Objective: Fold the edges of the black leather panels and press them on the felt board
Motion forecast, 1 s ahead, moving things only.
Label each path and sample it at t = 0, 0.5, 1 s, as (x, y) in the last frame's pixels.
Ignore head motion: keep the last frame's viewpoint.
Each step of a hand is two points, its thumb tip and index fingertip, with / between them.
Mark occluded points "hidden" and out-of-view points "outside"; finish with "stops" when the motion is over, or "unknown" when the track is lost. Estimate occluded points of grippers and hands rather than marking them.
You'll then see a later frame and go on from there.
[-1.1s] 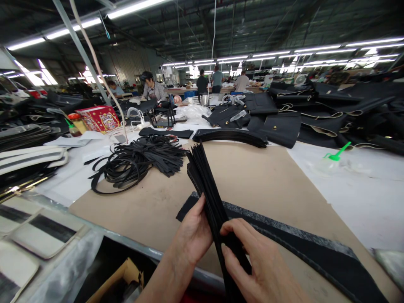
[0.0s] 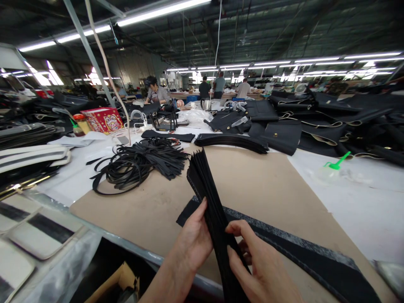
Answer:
right hand: (233, 244)/(225, 235) (230, 239)/(227, 235) (228, 244)/(225, 222)

